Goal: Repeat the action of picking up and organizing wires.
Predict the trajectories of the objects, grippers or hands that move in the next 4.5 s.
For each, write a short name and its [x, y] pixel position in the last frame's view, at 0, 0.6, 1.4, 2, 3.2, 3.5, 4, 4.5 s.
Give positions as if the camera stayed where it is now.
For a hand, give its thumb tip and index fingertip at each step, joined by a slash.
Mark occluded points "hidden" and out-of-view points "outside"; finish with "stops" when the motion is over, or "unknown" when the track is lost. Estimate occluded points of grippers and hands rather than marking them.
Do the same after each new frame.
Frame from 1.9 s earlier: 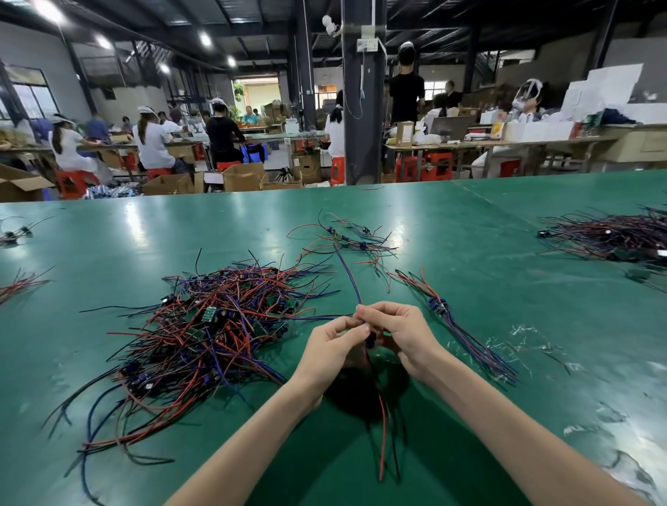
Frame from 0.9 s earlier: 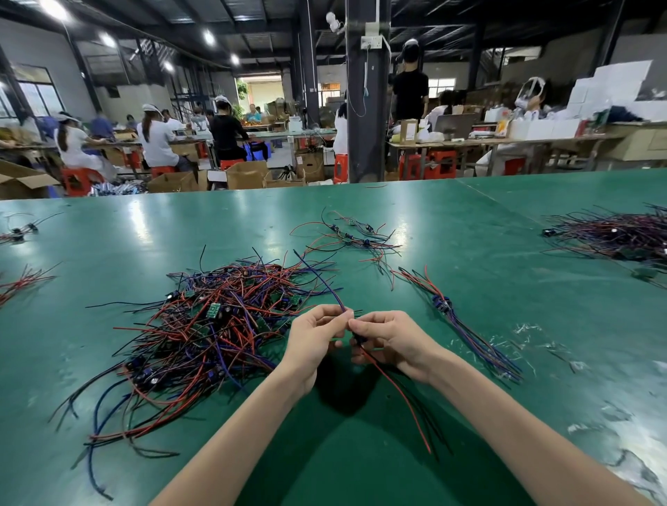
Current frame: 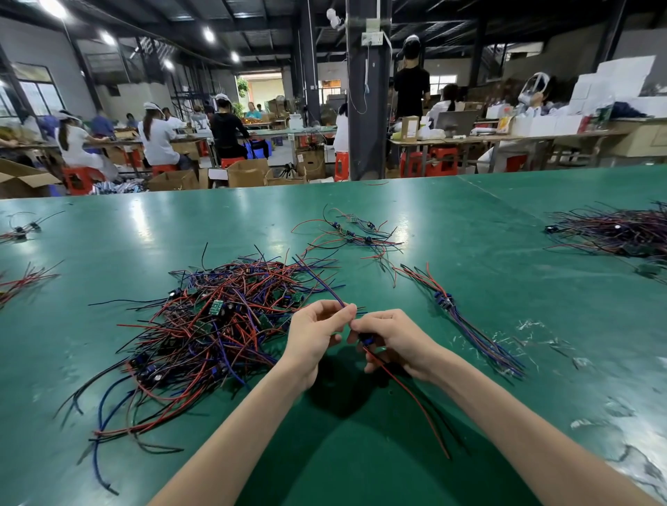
small circuit module with red, black and blue wires: [366, 338] [371, 340] [373, 343] [374, 343] [371, 349] [369, 351] stops
left hand: [356, 307]/[351, 310] [355, 307]/[346, 319] [338, 293]/[333, 306] [326, 285]/[325, 297] [295, 277]/[304, 284] [295, 277]/[298, 284] [286, 278]/[292, 283] [283, 277]/[286, 285]
right hand: [348, 325]/[351, 342] [356, 330]/[355, 348] [357, 333]/[354, 349] [358, 333]/[354, 349] [351, 337]/[350, 356] [349, 339]/[350, 359] [349, 340]/[350, 359] [346, 346]/[348, 365]

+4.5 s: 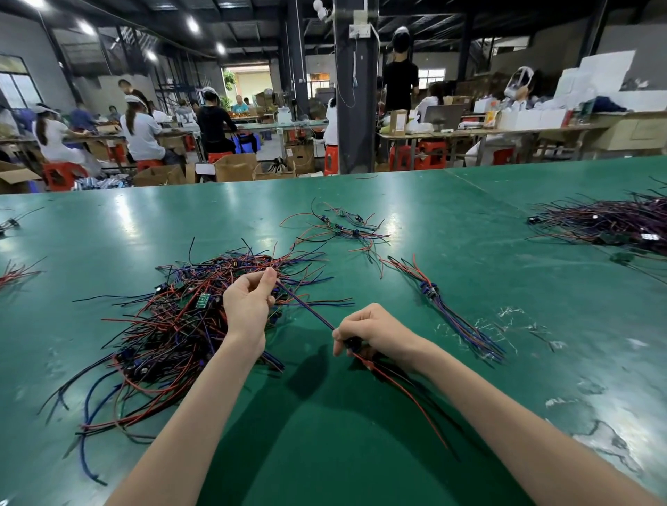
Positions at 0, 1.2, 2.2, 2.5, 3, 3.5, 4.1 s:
small circuit module with red, black and blue wires: [353, 343] [354, 344] [365, 309] [358, 308] [359, 297] [362, 295] [366, 293]
left hand: [270, 269]/[274, 276] [274, 265]/[278, 271] [370, 326]/[372, 330] [364, 319]/[368, 321] [361, 320]/[373, 317] [364, 323]/[375, 321] [374, 332]/[377, 337]
right hand: [333, 334]/[336, 353] [332, 337]/[335, 355] [352, 290]/[346, 300] [344, 293]/[345, 304] [342, 303]/[344, 315] [341, 305]/[345, 316] [346, 300]/[348, 315]

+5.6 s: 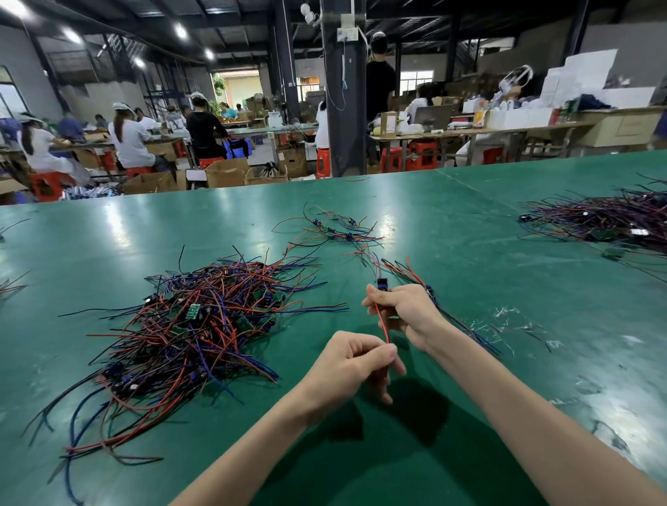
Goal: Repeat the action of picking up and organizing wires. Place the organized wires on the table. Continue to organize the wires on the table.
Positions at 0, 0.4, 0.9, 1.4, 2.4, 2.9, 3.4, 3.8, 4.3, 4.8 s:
small circuit module with red, black and blue wires: [382, 285] [386, 283] [391, 279] [424, 285] [421, 293] [418, 296] [416, 298] stops
small circuit module with red, blue and brown wires: hidden hidden hidden hidden hidden hidden [237, 253] [304, 286] [342, 312] [329, 324]
left hand: [394, 346]/[403, 374] [401, 349]/[402, 385] [407, 354]/[419, 382] [405, 360]/[413, 353] [343, 319]/[343, 309] [225, 292]/[218, 287] [217, 253]/[213, 241] [305, 282]/[308, 269] [312, 290]/[338, 310] [326, 304]/[332, 306]
right hand: [363, 288]/[364, 304] [366, 287]/[366, 301] [372, 282]/[371, 297] [411, 293]/[418, 303] [414, 300]/[434, 301] [394, 297]/[409, 297] [388, 294]/[397, 308] [349, 297]/[340, 312] [349, 323]/[339, 308] [334, 331]/[322, 322]

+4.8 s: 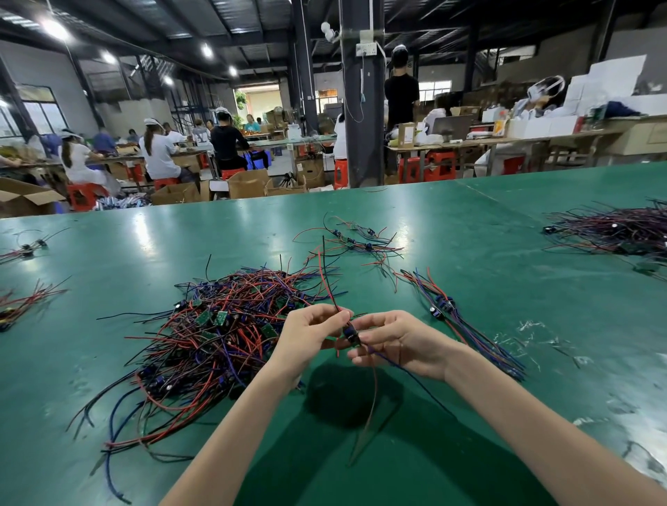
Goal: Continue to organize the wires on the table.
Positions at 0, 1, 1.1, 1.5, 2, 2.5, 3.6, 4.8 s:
small circuit module with red, blue and brown wires: [351, 334] [363, 346] [363, 347] [361, 353] [363, 357] [364, 358] [365, 356] [367, 362]
left hand: [348, 314]/[354, 316] [355, 315]/[350, 319] [355, 318]/[348, 322] [353, 317]/[350, 320] [358, 323]/[345, 325] [354, 323]/[351, 325] [340, 310]/[339, 312] [318, 298]/[315, 307]
right hand: [356, 341]/[344, 332] [349, 333]/[348, 348] [349, 336]/[351, 351] [348, 339]/[352, 358] [353, 346]/[352, 359] [353, 348]/[355, 360] [349, 343]/[353, 360] [349, 350]/[356, 365]

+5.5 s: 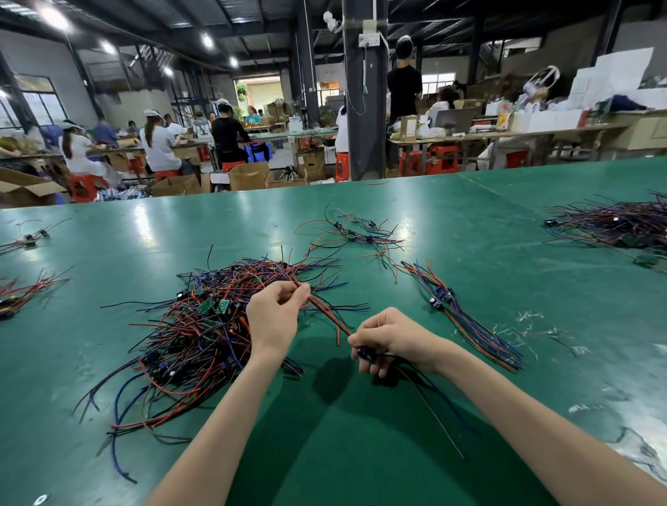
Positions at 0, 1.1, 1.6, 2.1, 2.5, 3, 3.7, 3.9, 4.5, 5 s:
small circuit module with red, blue and brown wires: [367, 354] [368, 358] [366, 363] [366, 362] [367, 358] [367, 358] [366, 366] [365, 360] [366, 348] [374, 316]
left hand: [307, 282]/[305, 290] [301, 274]/[300, 278] [300, 279]/[299, 283] [297, 277]/[297, 284] [292, 277]/[292, 283] [294, 283]/[296, 289] [301, 274]/[305, 285] [307, 278]/[317, 286] [349, 310]/[353, 309] [371, 321]/[375, 321]
right hand: [349, 340]/[355, 357] [348, 345]/[355, 362] [345, 351]/[354, 368] [346, 350]/[354, 366] [346, 346]/[355, 362] [346, 345]/[353, 362] [346, 352]/[354, 368] [345, 345]/[352, 360] [350, 332]/[356, 348] [363, 300]/[359, 310]

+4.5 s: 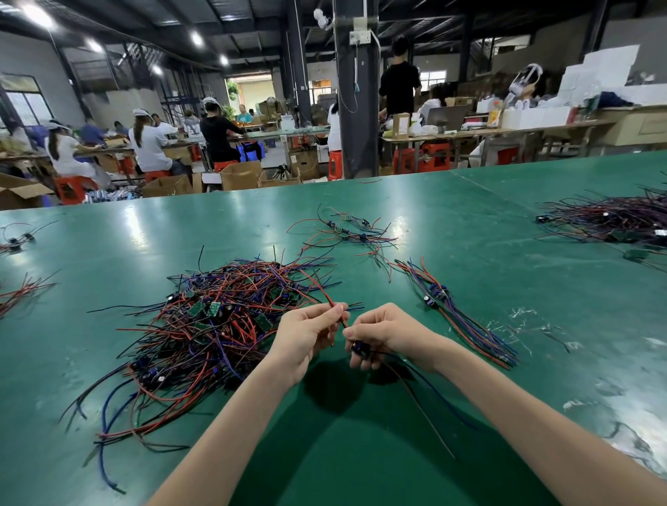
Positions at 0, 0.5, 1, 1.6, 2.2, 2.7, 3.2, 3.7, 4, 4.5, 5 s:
small circuit module with red, blue and brown wires: [361, 348] [368, 316] [359, 315] [339, 309] [335, 305] [332, 304] [330, 303] [324, 299] [323, 297] [315, 291] [303, 287]
left hand: [343, 310]/[347, 309] [365, 321]/[369, 321] [373, 327]/[373, 333] [357, 317]/[359, 319] [351, 313]/[350, 314] [349, 311]/[352, 315] [346, 310]/[349, 321] [341, 304]/[347, 311] [339, 304]/[346, 314] [330, 296]/[336, 303] [317, 292]/[324, 298]
right hand: [344, 332]/[350, 349] [357, 300]/[353, 310] [353, 297]/[343, 307] [354, 316]/[358, 320] [349, 324]/[344, 331] [346, 325]/[341, 332] [340, 333]/[342, 343] [337, 335]/[331, 344] [334, 338]/[332, 350] [328, 335]/[328, 355] [320, 348]/[324, 362]

